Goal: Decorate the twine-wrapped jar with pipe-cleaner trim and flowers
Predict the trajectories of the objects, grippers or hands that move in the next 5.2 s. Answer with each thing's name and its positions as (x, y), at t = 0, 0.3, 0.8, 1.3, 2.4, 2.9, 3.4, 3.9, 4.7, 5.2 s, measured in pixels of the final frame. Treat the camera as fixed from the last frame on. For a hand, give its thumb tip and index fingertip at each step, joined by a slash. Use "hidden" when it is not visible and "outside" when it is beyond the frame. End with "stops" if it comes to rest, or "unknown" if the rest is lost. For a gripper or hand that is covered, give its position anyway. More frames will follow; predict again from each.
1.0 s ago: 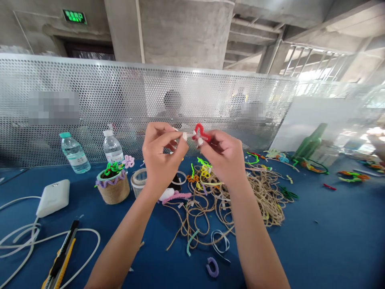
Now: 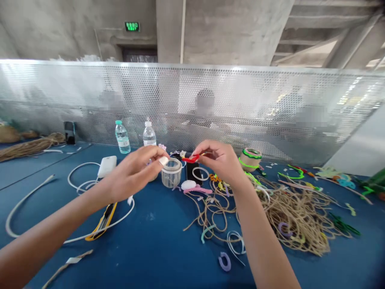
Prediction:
red pipe-cleaner heart: (192, 159) (158, 178) (140, 189) (123, 168) (139, 172) (137, 172) (141, 172) stops
small white tape backing strip: (163, 161) (119, 249) stops
left hand: (162, 158)/(168, 161) (158, 178)/(162, 178) (139, 189)/(139, 189) (120, 166)/(125, 169) (138, 174)/(131, 167) (136, 173)/(141, 154) (139, 171)/(141, 161) (133, 170)/(142, 160) (134, 176)/(143, 164) (136, 174)/(142, 163)
right hand: (193, 157)/(195, 157) (162, 170)/(165, 173) (158, 183)/(157, 186) (135, 174)/(144, 158) (140, 172)/(140, 164) (137, 184)/(155, 168) (140, 173)/(151, 162) (136, 178)/(150, 162) (138, 177)/(151, 163) (138, 174)/(150, 161)

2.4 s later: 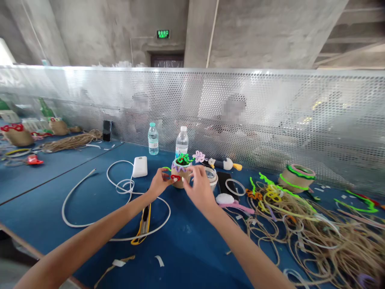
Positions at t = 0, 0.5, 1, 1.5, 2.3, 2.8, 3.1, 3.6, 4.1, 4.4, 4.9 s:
left hand: (176, 180)/(167, 171) (176, 179)/(178, 159) (177, 177)/(177, 166) (174, 176)/(178, 165) (173, 182)/(179, 169) (174, 179)/(178, 168) (176, 180)/(179, 169) (173, 180)/(176, 172) (175, 182)/(176, 170) (177, 179)/(175, 169) (172, 179)/(177, 163)
right hand: (185, 180)/(185, 172) (175, 191)/(192, 176) (177, 179)/(186, 168) (174, 184)/(187, 168) (175, 183)/(187, 169) (177, 180)/(186, 167) (179, 179)/(186, 167) (180, 178)/(186, 167) (180, 178)/(186, 168) (180, 178)/(186, 167) (174, 176)/(183, 163)

